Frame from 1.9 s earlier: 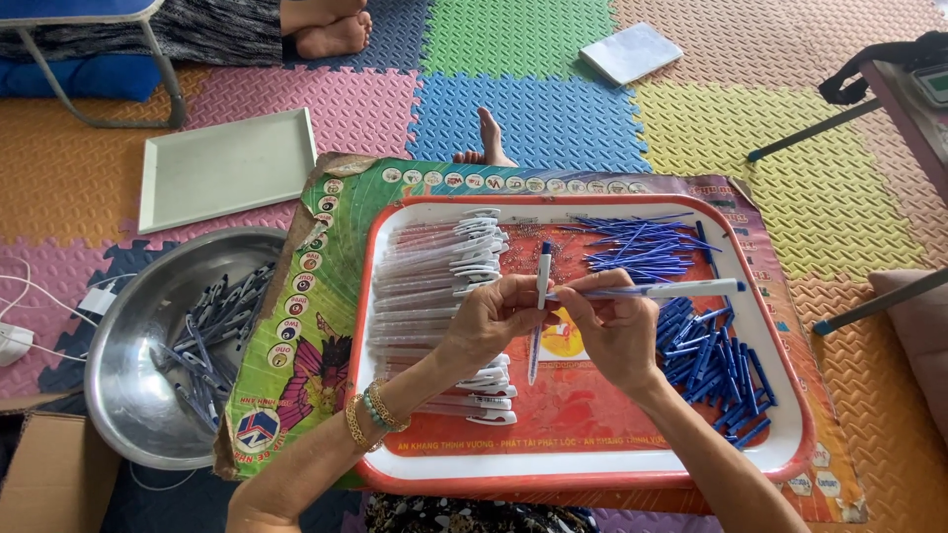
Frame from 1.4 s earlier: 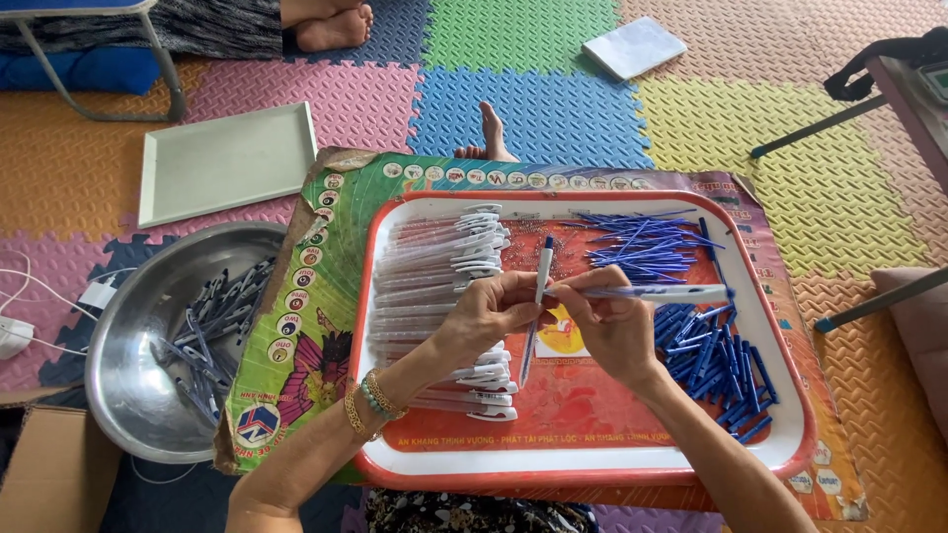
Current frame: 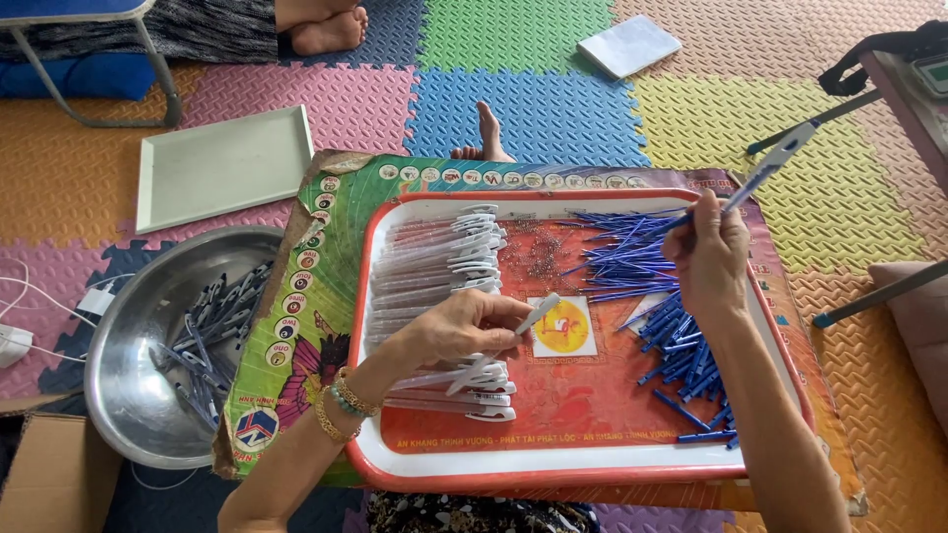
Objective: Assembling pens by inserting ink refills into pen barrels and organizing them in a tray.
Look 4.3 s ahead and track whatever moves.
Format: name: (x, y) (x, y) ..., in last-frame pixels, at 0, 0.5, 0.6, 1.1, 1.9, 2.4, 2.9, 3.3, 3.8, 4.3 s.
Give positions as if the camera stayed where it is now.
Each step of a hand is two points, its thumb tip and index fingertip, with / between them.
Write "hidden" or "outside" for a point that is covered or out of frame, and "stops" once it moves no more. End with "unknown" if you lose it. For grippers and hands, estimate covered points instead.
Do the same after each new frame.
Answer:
white and blue retractable pen with barcode: (748, 185) (741, 206) (753, 212) (734, 290) (640, 259) (637, 270) (634, 274) (641, 266) stops
clear pen with white clip: (507, 341) (533, 293) (542, 293) (562, 287) (480, 276) hidden hidden hidden hidden hidden
clear pen with white clip: hidden hidden hidden hidden hidden hidden hidden hidden (328, 396) (300, 395)
left hand: (514, 342)/(539, 313) (560, 306)/(567, 284) (574, 299)/(580, 291) (556, 291)/(580, 277) (489, 283)/(506, 271) (357, 261)/(366, 234) (378, 259)/(355, 225) (351, 311)/(343, 281) (329, 399)/(337, 375) (317, 406)/(309, 373)
right hand: (718, 196)/(698, 213) (707, 221)/(690, 234) (718, 223)/(700, 236) (724, 315)/(720, 305) (642, 288)/(639, 290) (638, 296)/(636, 299) (635, 302)/(631, 303) (642, 294)/(631, 288) stops

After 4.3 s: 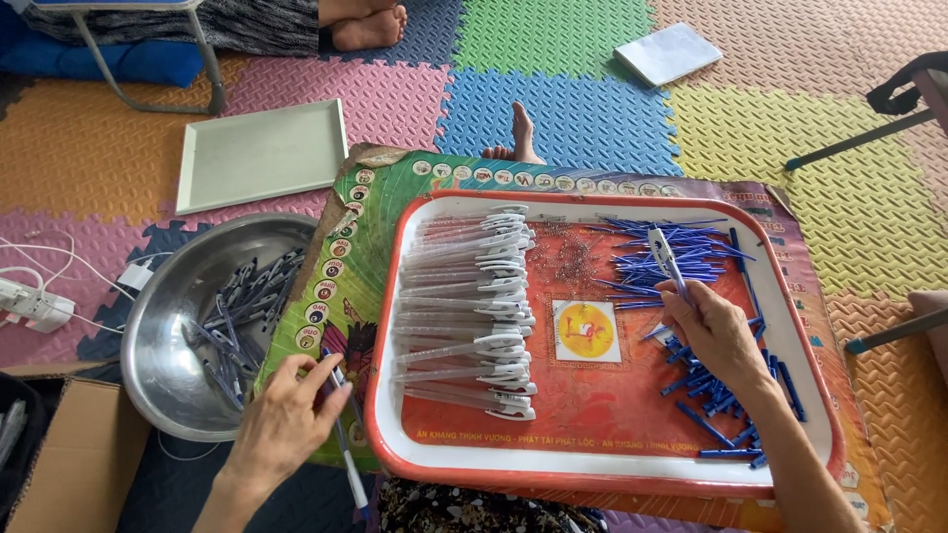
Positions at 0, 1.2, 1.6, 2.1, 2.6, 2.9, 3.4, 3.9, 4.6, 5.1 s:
white and blue retractable pen with barcode: (673, 271) (709, 275) (614, 283) (618, 308) (709, 292) (689, 294) (681, 300) (726, 281) (672, 245) (714, 306)
clear pen with white clip: (344, 444) (299, 394) (485, 293) (546, 356) (558, 311) (566, 309) (562, 312) (562, 313) (566, 335) (574, 316)
clear pen with white clip: (336, 373) (327, 349) stops
left hand: (345, 389)/(338, 357) (314, 392)/(300, 379) (495, 295)/(473, 286) (549, 359)/(569, 350) (567, 310)/(581, 281) (570, 312)/(584, 275) (576, 318)/(580, 281) (572, 316)/(583, 296) (573, 339)/(596, 311) (586, 321)/(598, 292)
right hand: (669, 301)/(660, 298) (680, 289)/(673, 288) (584, 311)/(560, 286) (618, 316)/(606, 311) (619, 293)/(639, 282) (600, 296)/(615, 283) (590, 298)/(604, 289) (659, 261)/(634, 260) (625, 275)/(619, 291) (619, 292)/(616, 285)

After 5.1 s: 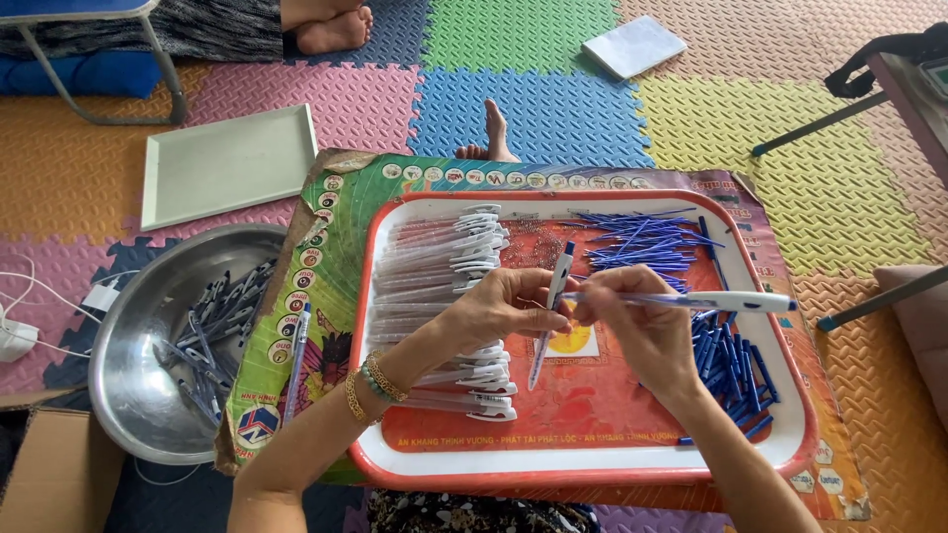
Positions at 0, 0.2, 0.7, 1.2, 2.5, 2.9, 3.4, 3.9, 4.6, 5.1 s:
white and blue retractable pen with barcode: (684, 301) (672, 302) (663, 303) (687, 338) (699, 254) (656, 290) (603, 248) (671, 227) (663, 238) (705, 218)
clear pen with white clip: (550, 315) (550, 313) (553, 309) (551, 317) (519, 356) (526, 345) (529, 298) (474, 259) (443, 284) hidden
left hand: (561, 321)/(573, 290) (560, 319)/(570, 287) (565, 316)/(572, 279) (565, 320)/(576, 281) (529, 362)/(556, 289) (541, 348)/(570, 280) (529, 308)/(570, 245) (493, 261)/(503, 259) (450, 292)/(465, 285) (558, 273)/(559, 270)
right hand: (592, 291)/(588, 283) (581, 302)/(596, 293) (577, 296)/(590, 290) (589, 298)/(595, 304) (684, 281)/(695, 301) (628, 286)/(609, 281) (580, 258)/(578, 281) (647, 224)/(630, 231) (636, 233)/(618, 244) (676, 218)/(651, 234)

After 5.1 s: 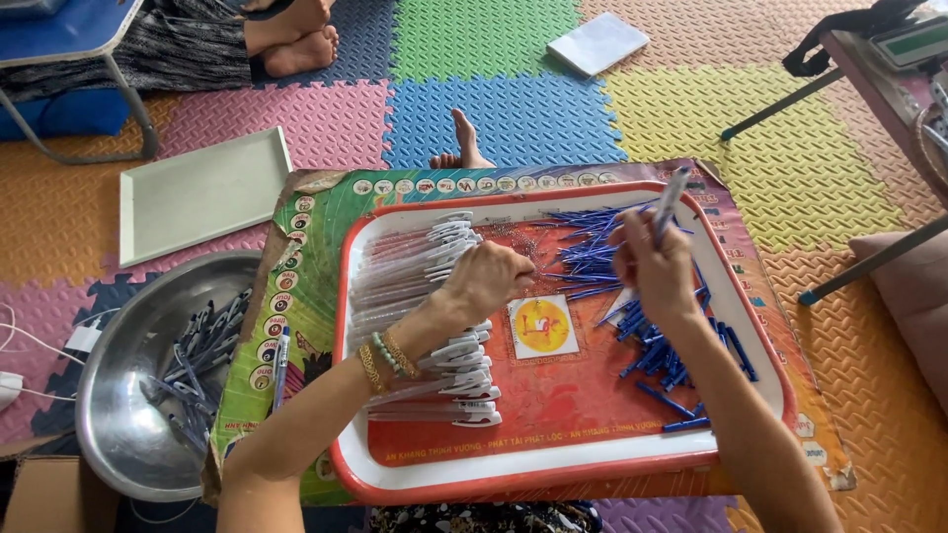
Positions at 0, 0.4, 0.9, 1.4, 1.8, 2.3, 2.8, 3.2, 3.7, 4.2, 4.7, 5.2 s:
white and blue retractable pen with barcode: (665, 212) (664, 223) (658, 227) (658, 255) (605, 288) (608, 303) (609, 305) (564, 384) (584, 239) (778, 232) (754, 266) (666, 261)
clear pen with white clip: (280, 379) (280, 379) (280, 379) (283, 321) (477, 309) (495, 316) (497, 315) (495, 319) (517, 338) (488, 367) (558, 347) (547, 327)
blue ink refill: hidden hidden hidden hidden hidden hidden hidden hidden hidden (697, 275) (629, 323) (613, 305)
left hand: (533, 276)/(534, 274) (394, 272)/(401, 249) (305, 390)/(285, 338) (303, 351)/(297, 328) (483, 315)/(495, 293) (506, 321)/(514, 282) (513, 320)/(515, 294) (507, 315)/(511, 296) (526, 350)/(538, 325) (506, 364)/(535, 322) (570, 355)/(580, 329) (567, 326)/(576, 308)
right hand: (638, 215)/(615, 231) (647, 237)/(644, 268) (638, 244)/(638, 261) (655, 224)/(621, 255) (537, 308)/(543, 288) (533, 304)/(545, 293) (532, 306)/(545, 299) (518, 334)/(509, 330) (563, 263)/(557, 283) (747, 240)/(737, 254) (717, 279)/(711, 291) (636, 280)/(627, 295)

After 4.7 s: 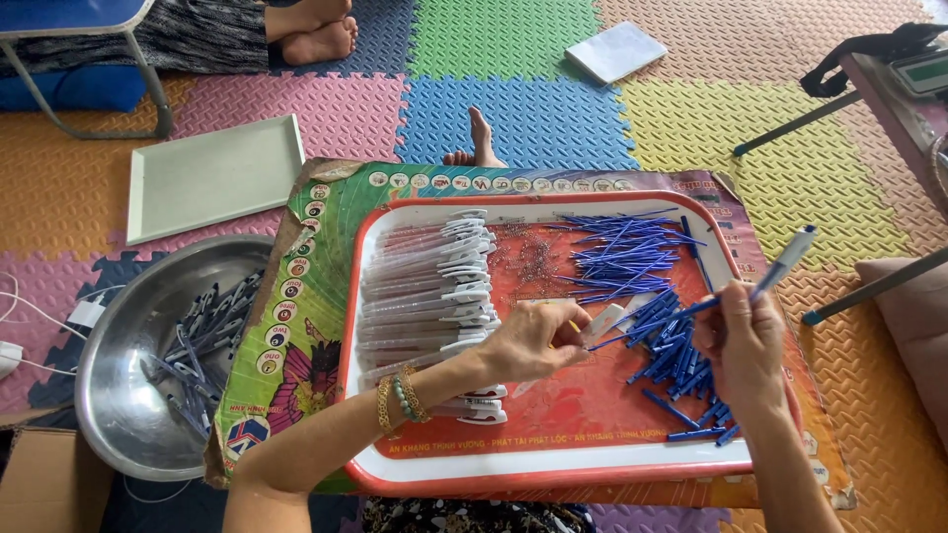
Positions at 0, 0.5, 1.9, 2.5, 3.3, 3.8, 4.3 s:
white and blue retractable pen with barcode: (770, 278) (682, 269) (672, 220) (667, 225) (738, 249) hidden hidden
clear pen with white clip: (570, 348) (561, 327) (421, 428) stops
blue ink refill: (640, 329) (625, 310) hidden hidden hidden hidden hidden
bunch of white and blue pens: (182, 379) (182, 379) (182, 379) (182, 379) (182, 379) (183, 375) (181, 410)
left hand: (580, 357)/(590, 332) (578, 328)/(587, 311) (453, 396)/(451, 335) (368, 286)/(343, 264) (245, 375)/(185, 371) (252, 347)/(183, 369) (241, 405)/(166, 417)
right hand: (731, 289)/(725, 301) (651, 286)/(640, 300) (654, 243)/(653, 235) (657, 243)/(654, 238) (717, 265)/(717, 260) unknown

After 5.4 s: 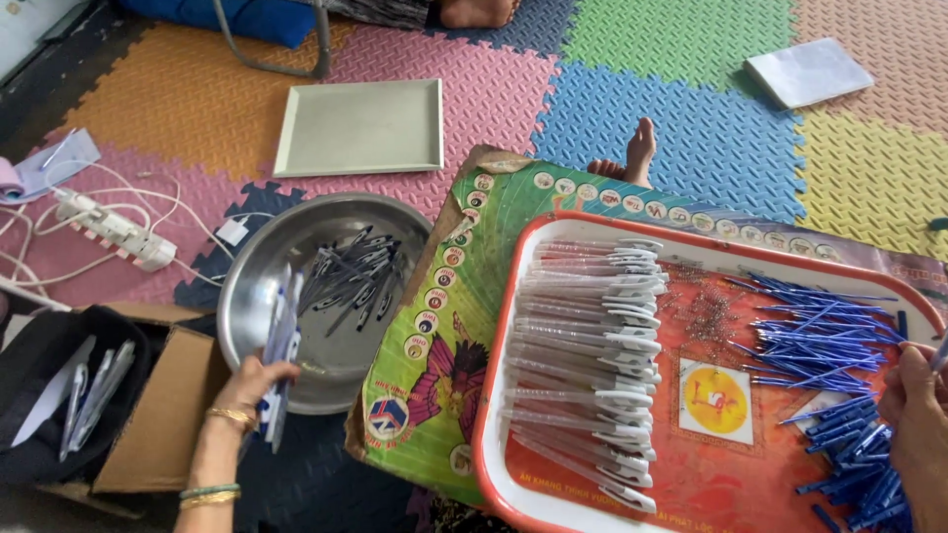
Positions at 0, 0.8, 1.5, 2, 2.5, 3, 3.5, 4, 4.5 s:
white and blue retractable pen with barcode: (939, 355) (868, 306) (850, 320) (737, 346) (721, 344) (693, 377) (736, 306) (722, 277) (805, 375)
bunch of white and blue pens: (280, 355) (426, 305) (412, 304) stops
clear pen with white clip: hidden hidden (394, 243) (576, 341) (590, 345) (586, 351) (597, 370) (603, 377) (554, 364)
left hand: (295, 369)/(289, 358) (436, 261)/(409, 295) (395, 254)/(398, 240) (576, 330)/(595, 309) (589, 343)/(610, 310) (591, 349)/(602, 319) (600, 372)/(625, 346) (600, 384)/(627, 353) (569, 366)/(598, 350)
right hand: (908, 353)/(902, 344) (830, 328)/(826, 323) (852, 310)/(801, 323) (638, 345)/(655, 326) (629, 336)/(644, 327) (602, 341)/(616, 343) (671, 313)/(648, 298) (689, 303)/(678, 315) (789, 399)/(800, 416)

